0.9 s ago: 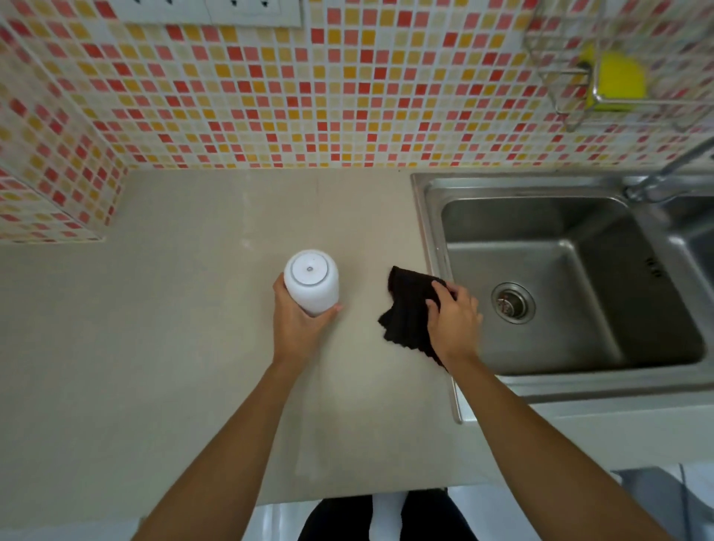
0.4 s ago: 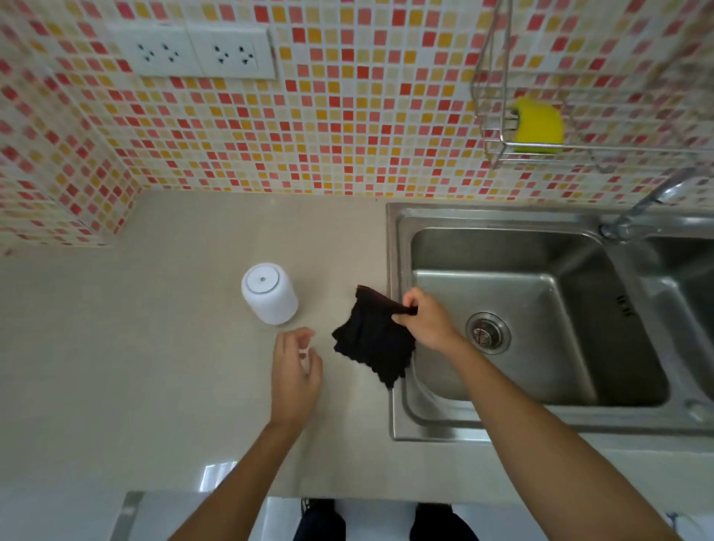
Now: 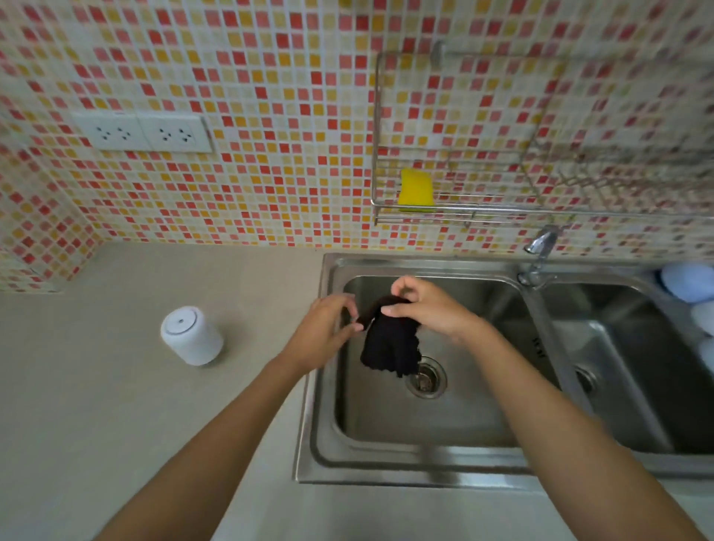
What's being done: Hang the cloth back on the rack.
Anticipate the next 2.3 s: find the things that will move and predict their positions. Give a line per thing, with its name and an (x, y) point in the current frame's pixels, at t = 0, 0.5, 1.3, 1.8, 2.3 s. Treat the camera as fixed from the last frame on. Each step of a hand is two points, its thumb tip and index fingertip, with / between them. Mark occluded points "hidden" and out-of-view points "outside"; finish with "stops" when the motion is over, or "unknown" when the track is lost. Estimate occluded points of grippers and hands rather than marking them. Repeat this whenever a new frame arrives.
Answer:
black cloth: (392, 338) (501, 240) (485, 203) (478, 195) (488, 193)
left hand: (361, 326)/(356, 312) (470, 204)/(465, 206) (470, 163)/(463, 154) (455, 187)/(444, 163) (459, 199)/(444, 171)
right hand: (383, 310)/(392, 300) (521, 208)/(514, 186) (503, 169)/(508, 160) (497, 194)/(486, 184) (508, 198)/(507, 192)

